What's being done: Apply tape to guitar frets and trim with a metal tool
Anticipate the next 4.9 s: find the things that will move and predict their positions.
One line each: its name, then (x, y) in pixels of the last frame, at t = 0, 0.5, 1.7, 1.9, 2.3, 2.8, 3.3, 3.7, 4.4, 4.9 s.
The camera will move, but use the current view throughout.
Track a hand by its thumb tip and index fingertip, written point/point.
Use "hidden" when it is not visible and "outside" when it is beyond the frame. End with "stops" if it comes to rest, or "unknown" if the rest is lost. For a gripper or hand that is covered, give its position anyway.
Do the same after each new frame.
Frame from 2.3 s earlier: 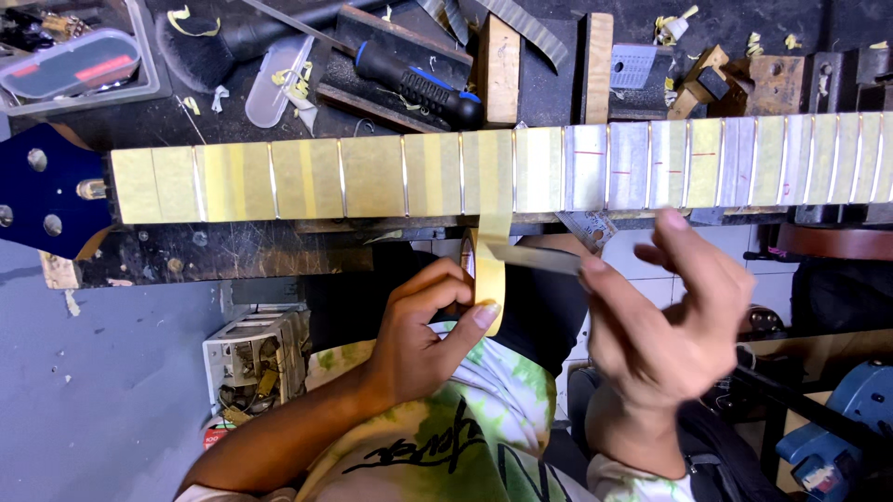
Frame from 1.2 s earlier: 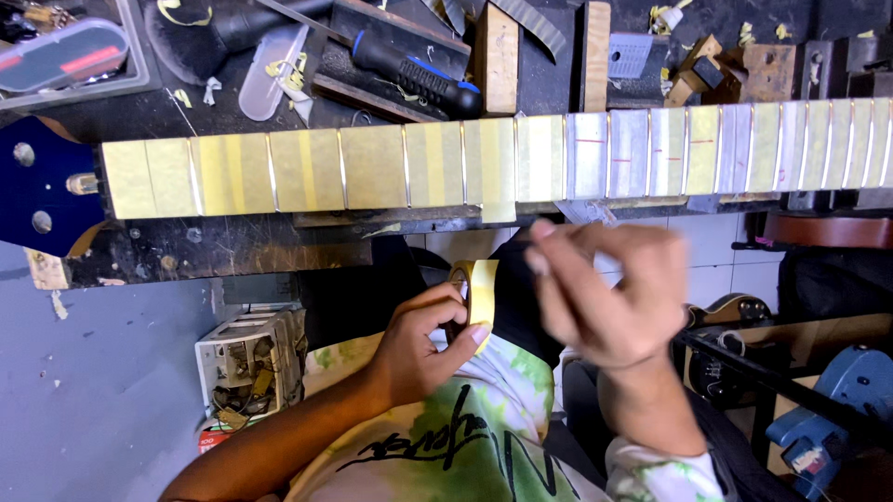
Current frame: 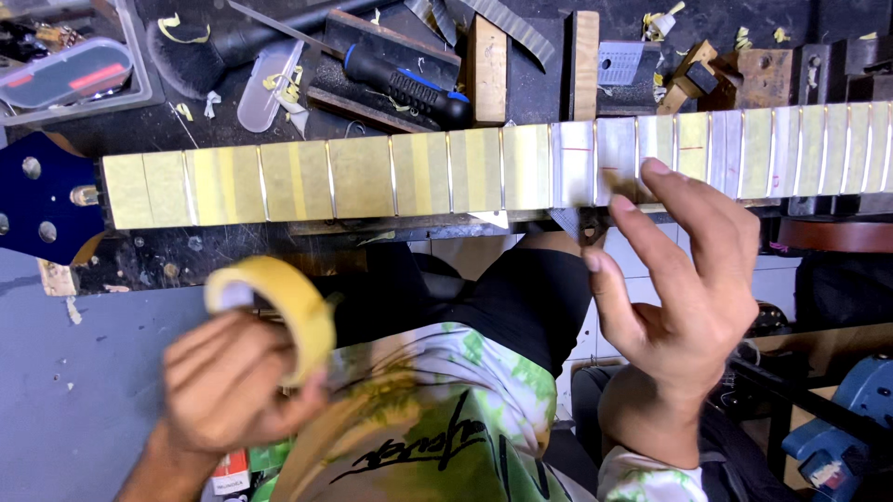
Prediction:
yellow masking tape roll: (272, 318) (206, 263) (207, 249) stops
left hand: (307, 362)/(300, 362) (252, 278)/(231, 288) (279, 256)/(251, 247) (294, 281)/(252, 268) (553, 272)/(551, 248) (588, 191)/(593, 175) (557, 210)/(587, 187) (568, 197)/(580, 191) (552, 204)/(576, 192) (569, 220)/(582, 208)
right hand: (596, 240)/(617, 207) (655, 251)/(656, 245) (562, 255)/(563, 213) (564, 237)/(557, 212) (559, 215)/(554, 220) (566, 210)/(561, 231) (562, 220)/(563, 231) (561, 233)/(558, 229) (559, 217)/(556, 232) (568, 226)/(565, 221)

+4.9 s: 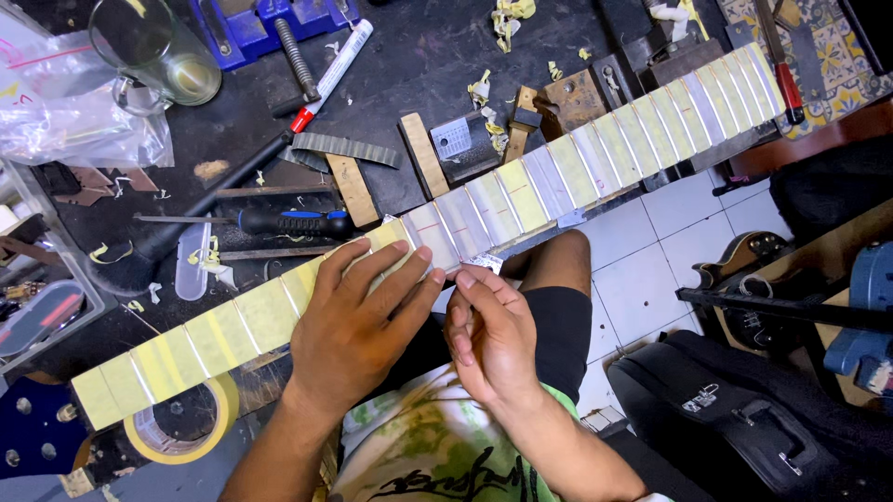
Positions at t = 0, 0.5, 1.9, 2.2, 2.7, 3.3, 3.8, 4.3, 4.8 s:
left hand: (428, 292)/(437, 277) (431, 287)/(437, 278) (439, 287)/(440, 276) (438, 282)/(439, 276) (434, 269)/(442, 276) (444, 264)/(435, 268) (435, 267)/(432, 271) (436, 271)/(431, 275) (428, 275)/(429, 277)
right hand: (461, 279)/(458, 275) (457, 276)/(456, 283) (459, 285)/(456, 282) (466, 284)/(456, 281) (476, 292)/(460, 292) (467, 287)/(449, 279) (458, 291)/(437, 285) (466, 305)/(452, 313) (440, 281)/(432, 288)

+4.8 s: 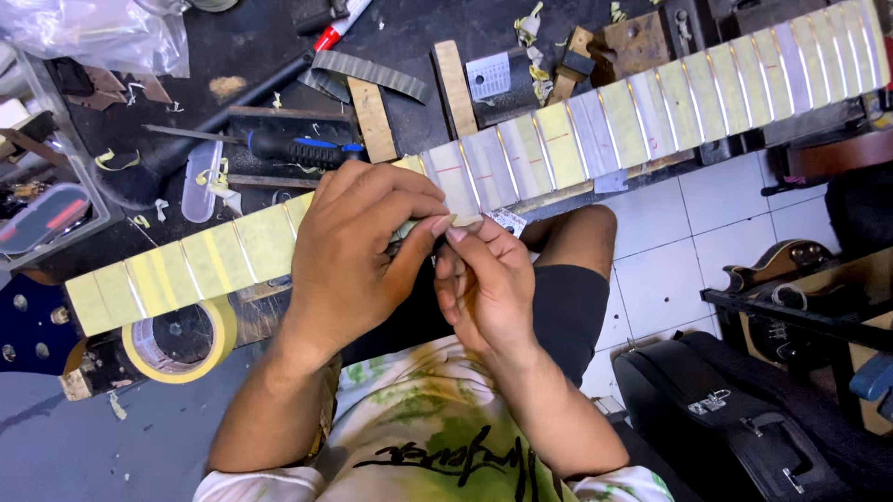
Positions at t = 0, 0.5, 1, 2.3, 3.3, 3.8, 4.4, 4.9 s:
whitish masking tape strip: (453, 184) (452, 186) (451, 185) (453, 183) (448, 181) (447, 181) (446, 161) (428, 124)
left hand: (439, 213)/(440, 215) (444, 213)/(440, 217) (442, 214)/(439, 215) (425, 228)/(443, 217) (459, 218)/(456, 227) (461, 212)/(459, 220) (455, 153)/(429, 174) (447, 87)/(427, 98)
right hand: (452, 228)/(443, 234) (452, 230)/(464, 245) (456, 232)/(462, 246) (462, 232)/(473, 245) (499, 269)/(489, 272) (509, 274)/(498, 277) (554, 278)/(541, 280) (565, 291)/(554, 292)

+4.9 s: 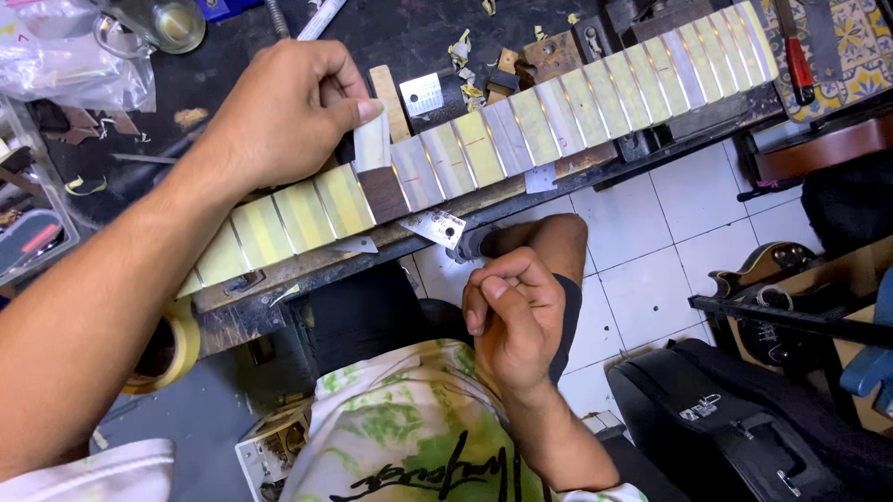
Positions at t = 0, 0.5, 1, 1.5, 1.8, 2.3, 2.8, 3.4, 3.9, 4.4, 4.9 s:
whitish masking tape strip: (371, 139) (385, 194) (406, 278) (420, 321) (408, 337) (428, 328) (471, 299) (462, 296) (464, 301) (475, 311) (449, 308)
right hand: (491, 280)/(482, 282) (481, 300)/(472, 301) (460, 304)/(472, 235) (433, 329)/(439, 323) (425, 343)/(428, 342) (443, 350)/(445, 343) (448, 336)/(451, 333) (461, 324)/(457, 320) (485, 312)/(483, 312) (491, 343)/(487, 339) (493, 321)/(488, 324)

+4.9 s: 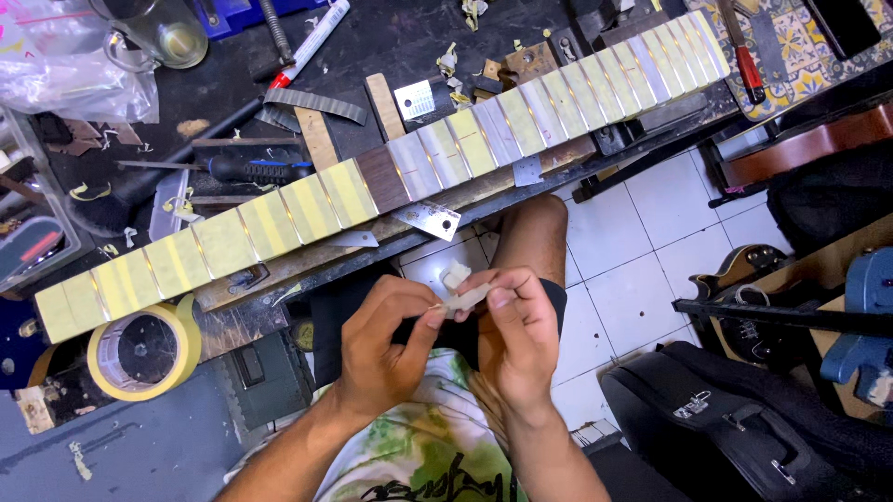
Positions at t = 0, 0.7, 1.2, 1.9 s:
whitish masking tape strip: (455, 280) (348, 271) (372, 272) (392, 258)
whitish masking tape strip: (472, 297) (535, 240) (574, 126) (487, 126)
left hand: (437, 311)/(438, 313) (309, 281)/(311, 286) (360, 273)/(351, 277) (377, 249)/(375, 248)
right hand: (495, 292)/(490, 297) (578, 239)/(570, 234) (602, 165)/(604, 160) (415, 288)/(416, 247)

